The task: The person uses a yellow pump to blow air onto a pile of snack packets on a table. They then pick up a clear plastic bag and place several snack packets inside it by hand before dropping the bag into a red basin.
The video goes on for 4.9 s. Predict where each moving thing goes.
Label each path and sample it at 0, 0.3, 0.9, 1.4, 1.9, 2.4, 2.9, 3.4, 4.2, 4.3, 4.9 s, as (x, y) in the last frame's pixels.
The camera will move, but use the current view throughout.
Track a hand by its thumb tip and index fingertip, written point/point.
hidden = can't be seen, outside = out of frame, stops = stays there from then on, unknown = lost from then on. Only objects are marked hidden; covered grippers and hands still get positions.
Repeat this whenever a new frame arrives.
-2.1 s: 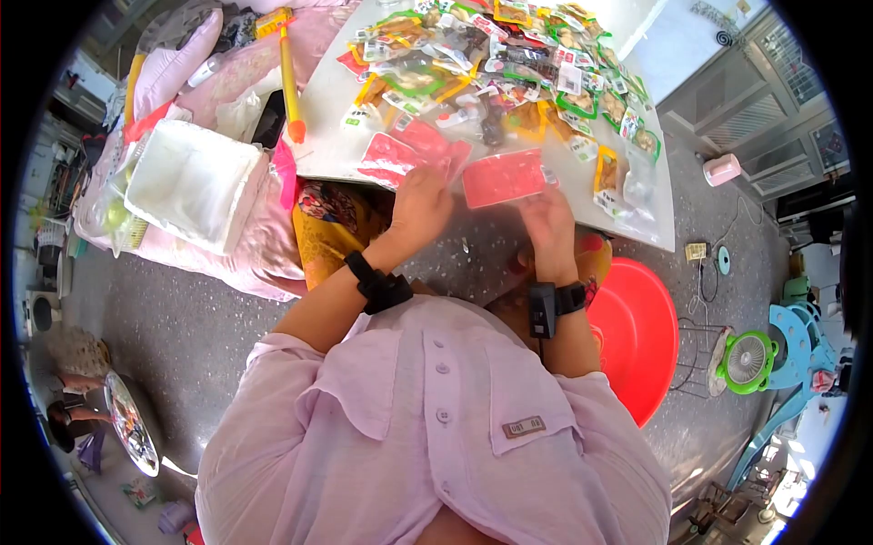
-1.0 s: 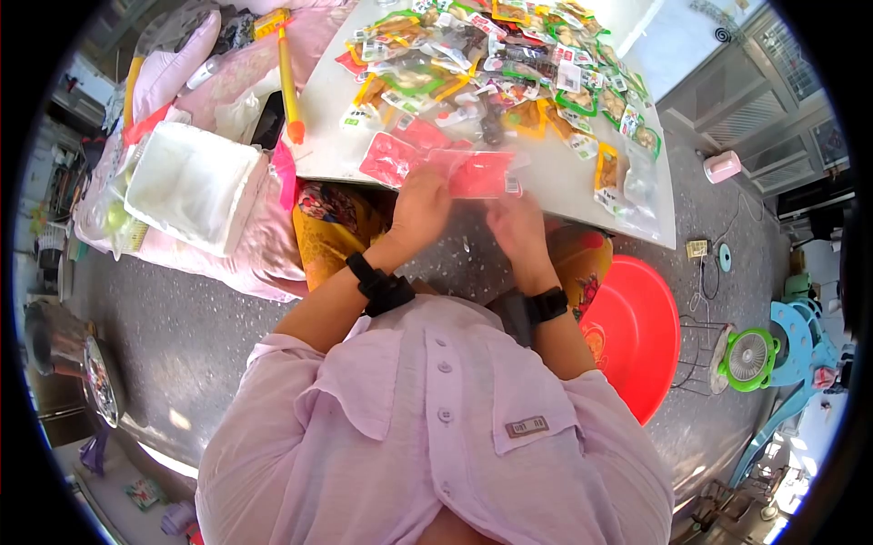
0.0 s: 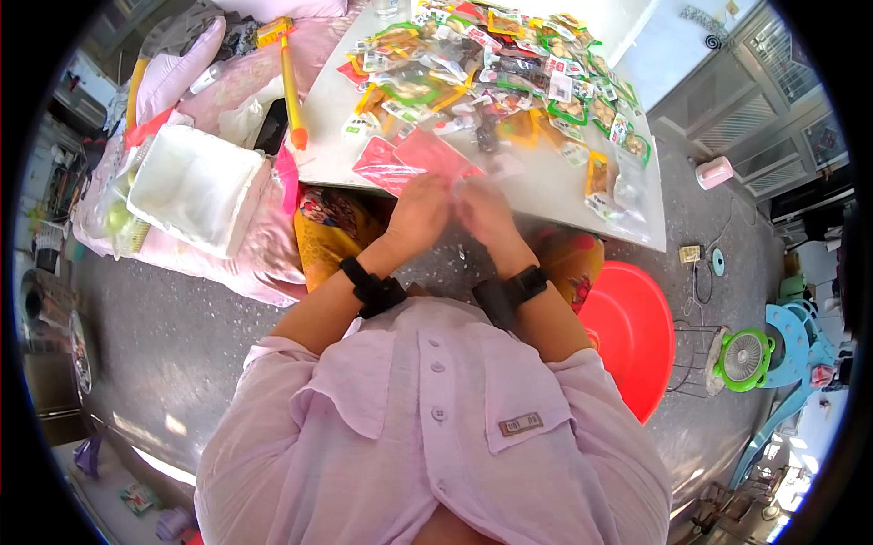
clear plastic bag of pink packets: (406, 162) (404, 160) (406, 163) (425, 197) (629, 313) (599, 342) (588, 313) stops
pink snack packet: (435, 158) (423, 154) (435, 159) (459, 189) (644, 298) hidden hidden hidden hidden hidden hidden
left hand: (445, 200)/(446, 196) (441, 197)/(444, 189) (438, 194)/(441, 190) (478, 255)/(484, 247) (448, 241)/(451, 233) (418, 250)/(417, 245) (387, 183)/(387, 173) (355, 150)/(351, 142) stops
right hand: (461, 187)/(458, 186) (451, 178)/(448, 180) (471, 189)/(470, 194) (488, 207)/(479, 212) (674, 318)/(669, 312) (624, 335)/(622, 338) (600, 321)/(599, 323) (531, 375)/(532, 365) (533, 387)/(535, 382) stops

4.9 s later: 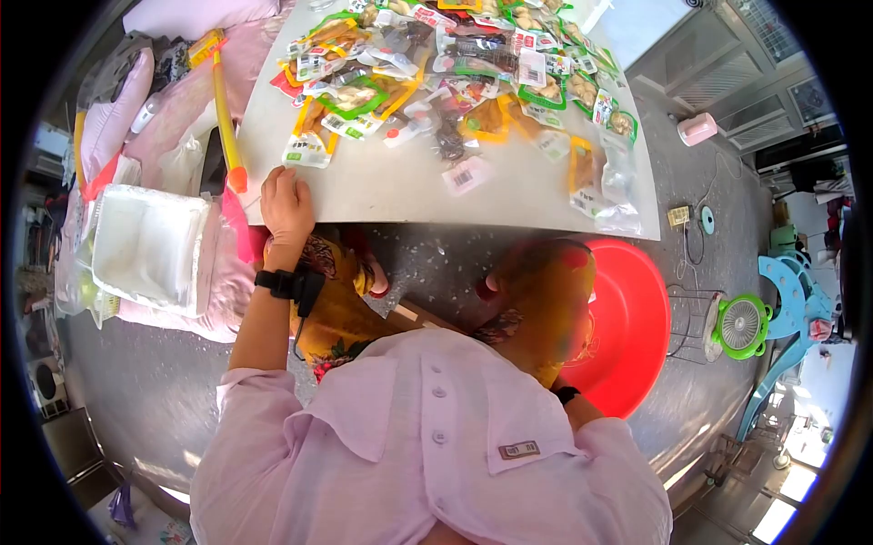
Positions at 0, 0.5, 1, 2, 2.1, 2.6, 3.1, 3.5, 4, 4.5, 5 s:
clear plastic bag: hidden hidden hidden (150, 257) (150, 257) (151, 251) (180, 214) (336, 205) (360, 203) (357, 190) (360, 188)
dark snack packet with white label: (452, 144) (452, 144) (452, 144) (452, 144) (452, 144) (452, 144) (452, 144) (452, 144) (452, 144) (452, 144) (468, 170)
left hand: (299, 181)/(292, 170) (298, 182)/(291, 170) (297, 181)/(291, 172) (181, 262)/(178, 261) (174, 259)/(170, 260) (173, 253)/(172, 254) (199, 230)/(194, 234) (381, 220)/(374, 220) (397, 210)/(390, 215) (395, 215)/(391, 211) (408, 207)/(400, 202)
right hand: (526, 384)/(527, 375) (526, 377)/(526, 367) (527, 375)/(528, 364) (573, 287)/(571, 275) (575, 288)/(574, 276) (576, 286)/(575, 277) (568, 254)/(569, 244) (433, 219)/(429, 209) (428, 205)/(421, 205) (463, 181)/(483, 158) (490, 193)/(498, 175)

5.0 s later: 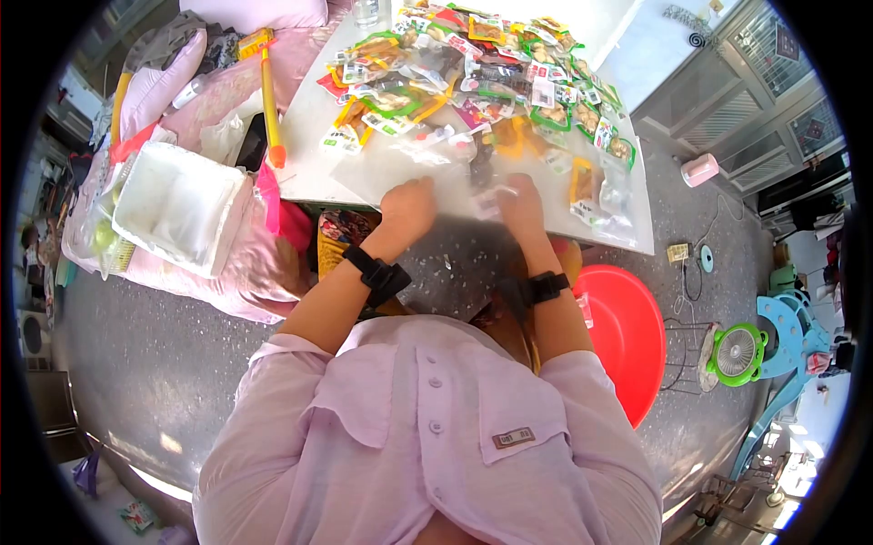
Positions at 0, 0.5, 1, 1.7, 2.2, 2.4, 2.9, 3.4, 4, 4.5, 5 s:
clear plastic bag: (391, 172) (403, 175) (407, 179) (420, 172) (411, 178) (406, 176) (438, 179) (442, 170) (454, 176) (435, 163) (446, 170)
dark snack packet with white label: (483, 173) (501, 205) (484, 213) (437, 173) (424, 171) (420, 168) (448, 173) (452, 166) (449, 156) hidden hidden
dark snack packet with red and white label: hidden hidden hidden hidden hidden (441, 121) (479, 129) (550, 232) (482, 201) (435, 163) (440, 168)
left hand: (429, 197)/(422, 192) (437, 193)/(434, 187) (448, 201)/(450, 190) (458, 211)/(458, 199) (448, 219)/(447, 213) (446, 220)/(446, 207) (457, 217)/(456, 214) (493, 201)/(483, 200) (502, 212)/(499, 210) (487, 187)/(486, 184) (374, 103)/(377, 87)
right hand: (501, 193)/(509, 180) (539, 222)/(547, 203) (522, 221)/(527, 203) (483, 198)/(492, 186) (459, 142)/(469, 139) (432, 136)/(451, 130) (498, 135)/(506, 125) (581, 255)/(589, 245) (524, 226)/(525, 216) (494, 188)/(489, 183) (501, 193)/(503, 183)

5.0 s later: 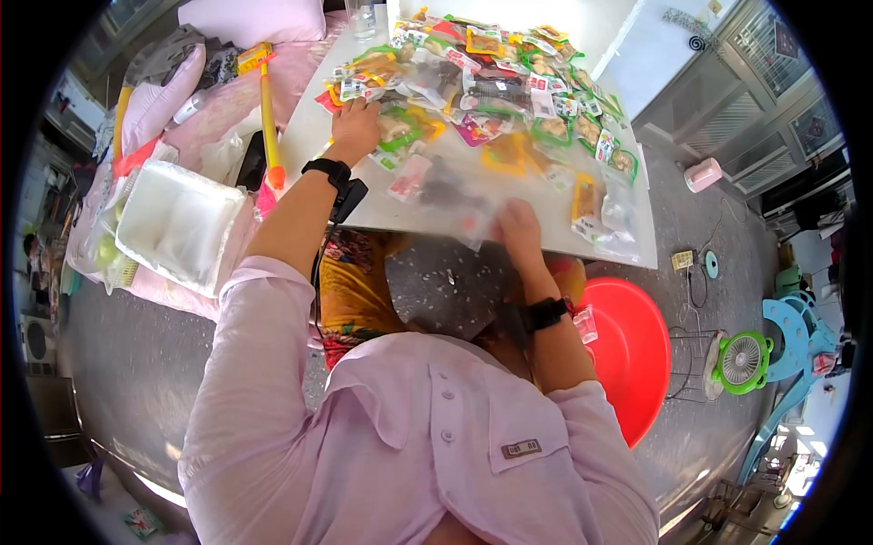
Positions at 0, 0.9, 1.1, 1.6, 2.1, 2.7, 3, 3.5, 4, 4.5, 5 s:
clear plastic bag: (445, 191) (446, 197) (446, 197) (446, 197) (445, 196) (441, 197) (441, 196) (444, 199) (442, 197) (468, 220) (570, 261)
dark snack packet with red and white label: (439, 189) (443, 194) (443, 194) (443, 194) (429, 189) (425, 189) (424, 189) (423, 194) (422, 200) hidden hidden
dark snack packet with red and white label: (387, 102) (403, 130) (452, 150) (534, 231) (550, 245) (529, 249) (514, 242) (473, 205) (454, 189) (488, 213) (598, 253)
green-edged snack packet: (397, 134) (381, 152) (375, 145) stops
left hand: (371, 122)/(374, 106) (358, 118)/(361, 122) (387, 140)/(394, 146) (535, 257)/(536, 247) (478, 237)/(474, 201) (465, 236)/(463, 221) (463, 233)/(461, 223) (465, 242)/(466, 232) (475, 242)/(482, 227) (488, 255)/(487, 250) (517, 301)/(521, 282)
right hand: (501, 213)/(503, 203) (515, 215)/(517, 204) (489, 235)/(490, 219) (511, 266)/(527, 241) (577, 273)/(579, 257) (569, 269)/(567, 256) (548, 259)/(546, 246) (505, 227)/(499, 225) (493, 220)/(487, 223) (513, 247)/(495, 242) (607, 289)/(601, 276)

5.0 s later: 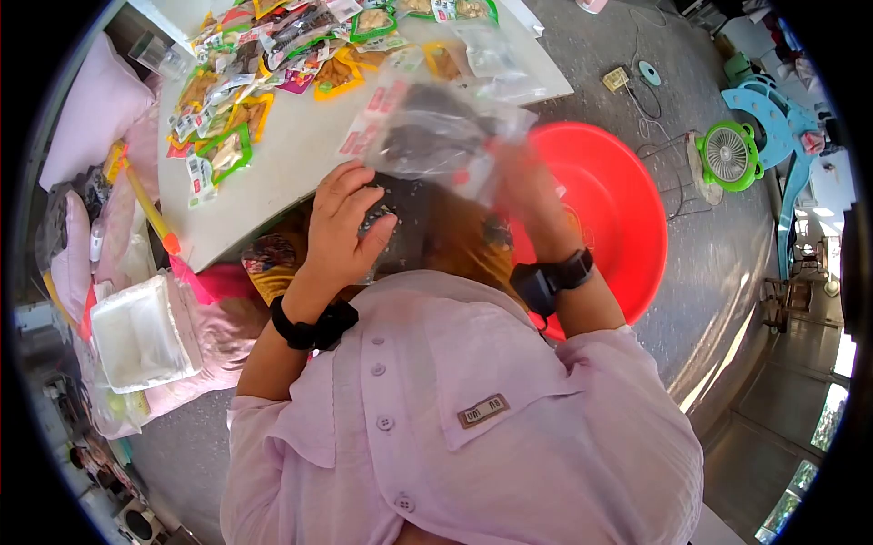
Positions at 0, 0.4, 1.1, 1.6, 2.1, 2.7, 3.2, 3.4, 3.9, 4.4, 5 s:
clear plastic bag: (434, 136) (609, 212) (526, 221) hidden hidden hidden hidden hidden hidden hidden hidden
clear plastic bag: hidden hidden hidden (130, 349) (136, 343) (138, 338) (124, 276) (166, 235) (237, 204) (236, 190) (247, 179)
left hand: (386, 215)/(377, 194) (323, 223)/(316, 212) (284, 246)/(280, 239) (158, 310)/(149, 308) (162, 330)/(163, 330) (157, 328)/(153, 333) (147, 271)/(154, 275) (209, 212)/(208, 225) (317, 171)/(307, 183) (297, 165)/(292, 168) (320, 176)/(317, 169)
right hand: (495, 141)/(481, 130) (614, 215)/(609, 204) (531, 235)/(529, 239) (504, 145)/(506, 138) (472, 159)/(476, 145) (475, 157)/(478, 144) (463, 137)/(463, 124) (388, 144)/(387, 130) (309, 161)/(310, 162) (321, 130)/(331, 120) (391, 71)/(388, 67)

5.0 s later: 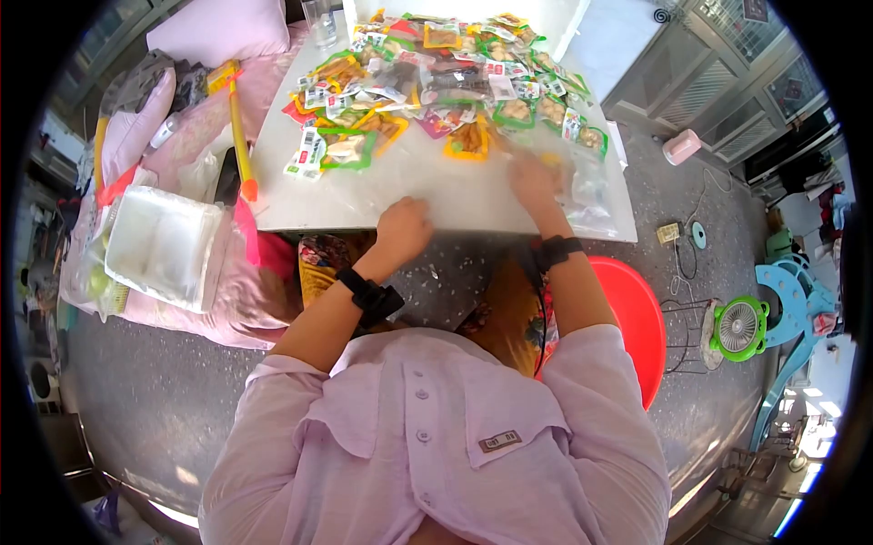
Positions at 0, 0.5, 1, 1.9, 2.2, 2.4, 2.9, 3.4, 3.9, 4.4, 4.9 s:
clear plastic bag: (386, 191) (383, 201) (381, 203) (402, 192) (394, 187) (387, 185) (383, 186) (379, 198) (379, 198) (399, 194) (405, 193)
yellow-edged snack packet: (514, 150) (503, 191) (486, 217) (422, 181) (411, 177) (407, 176) (403, 177) (387, 191) (387, 191) (408, 187) (416, 184)
yellow-edged snack packet: (468, 140) (468, 140) (468, 140) (468, 140) (468, 140) (462, 141) (490, 140) (447, 187) (474, 286) (511, 233) (489, 221)
left hand: (426, 219)/(424, 212) (434, 207)/(428, 205) (434, 209)/(433, 202) (447, 215)/(451, 203) (437, 215)/(441, 202) (437, 215)/(439, 204) (440, 216)/(436, 211) (466, 217)/(466, 198) (456, 302)/(461, 285) (447, 226)/(437, 216) (447, 216)/(441, 218)
right hand: (519, 166)/(517, 160) (539, 198)/(537, 184) (516, 207)/(511, 197) (463, 193)/(462, 189) (474, 174)/(477, 160) (459, 160)/(466, 138) (499, 148)/(502, 147) (484, 214)/(472, 204) (500, 269)/(491, 252) (532, 245)/(531, 226) (507, 229)/(506, 210)

